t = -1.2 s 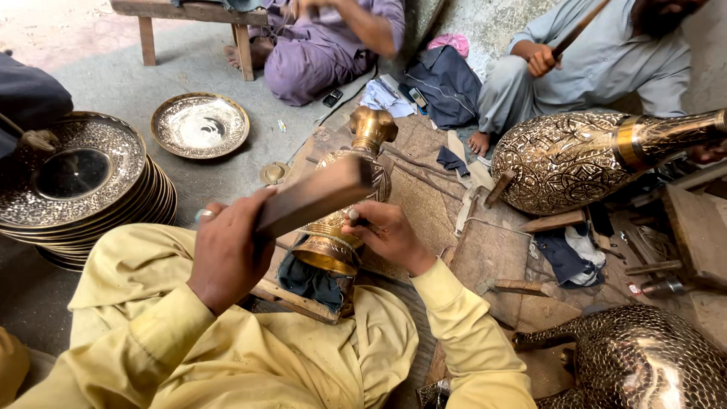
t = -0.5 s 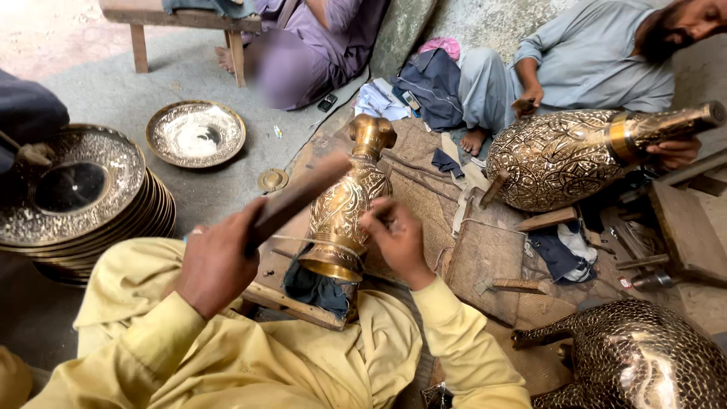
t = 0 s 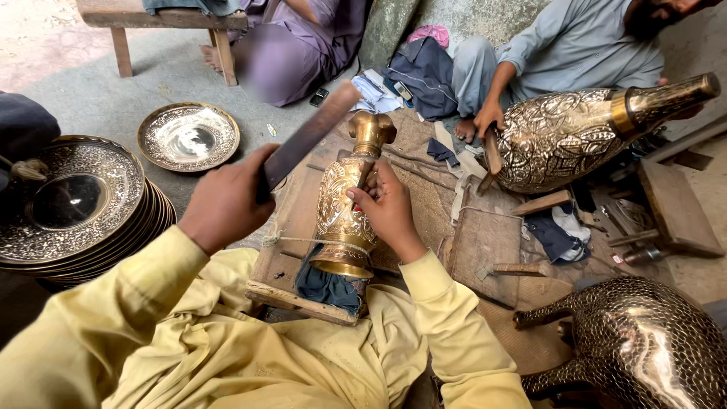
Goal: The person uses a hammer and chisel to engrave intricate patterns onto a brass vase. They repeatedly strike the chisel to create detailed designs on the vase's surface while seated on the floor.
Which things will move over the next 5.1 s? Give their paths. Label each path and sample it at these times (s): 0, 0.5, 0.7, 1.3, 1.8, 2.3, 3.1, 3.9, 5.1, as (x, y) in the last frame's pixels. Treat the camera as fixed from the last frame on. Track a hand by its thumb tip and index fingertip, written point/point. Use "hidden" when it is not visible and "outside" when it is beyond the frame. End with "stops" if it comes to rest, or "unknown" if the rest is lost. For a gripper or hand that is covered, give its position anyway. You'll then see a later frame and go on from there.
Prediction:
long wooden hammer stick: (278, 166) (274, 150) (267, 154) (269, 152) (261, 162) (258, 170) (241, 186) (223, 211) (226, 232)
small metal chisel: (362, 184) (361, 181) (356, 180) (354, 181) (352, 182) (348, 184) (341, 190) (334, 200) (341, 212)
left hand: (270, 196)/(278, 145) (282, 151)/(299, 142) (274, 153)/(296, 123) (267, 156)/(289, 127) (257, 169)/(280, 137) (252, 181)/(267, 144) (255, 208)/(242, 170) (257, 230)/(240, 215) (259, 240)/(244, 232)
right hand: (350, 190)/(358, 170) (348, 189)/(356, 172) (345, 190)/(353, 172) (342, 192)/(348, 170) (341, 194)/(346, 176) (339, 198)/(343, 175) (338, 207)/(336, 186) (336, 221)/(330, 194) (342, 228)/(332, 207)

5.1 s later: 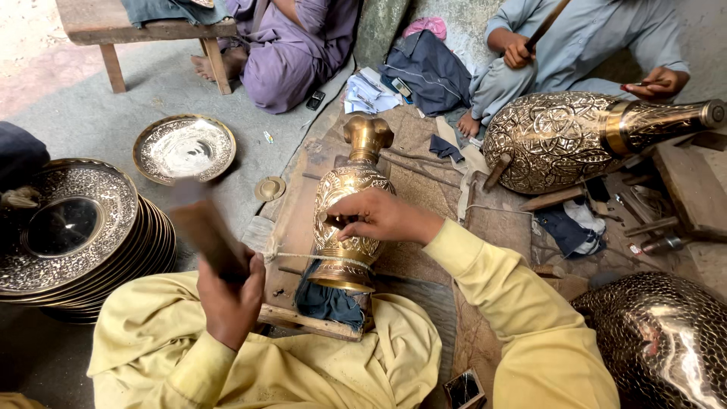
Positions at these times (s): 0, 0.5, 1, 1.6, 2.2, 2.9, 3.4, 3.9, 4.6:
long wooden hammer stick: (220, 248) (224, 254) (260, 244) (261, 225) (252, 167) (272, 152) (284, 145) (293, 134) (332, 102)
small metal chisel: (338, 222) (340, 224) (401, 166) (361, 172) (361, 173) (366, 171) (372, 171) (378, 171) (383, 174)
left hand: (255, 254)/(239, 247) (254, 259)/(235, 245) (266, 279)/(243, 239) (248, 249)/(254, 208) (246, 182)/(268, 145) (265, 158)/(297, 133) (280, 145)/(311, 127) (296, 136)/(318, 129) (315, 120)/(339, 92)
right hand: (341, 239)/(329, 216) (343, 240)/(334, 223) (381, 178)/(384, 165) (354, 188)/(354, 166) (353, 190)/(355, 173) (357, 187)/(362, 174) (360, 186)/(365, 171) (363, 184)/(370, 169) (368, 187)/(376, 174)

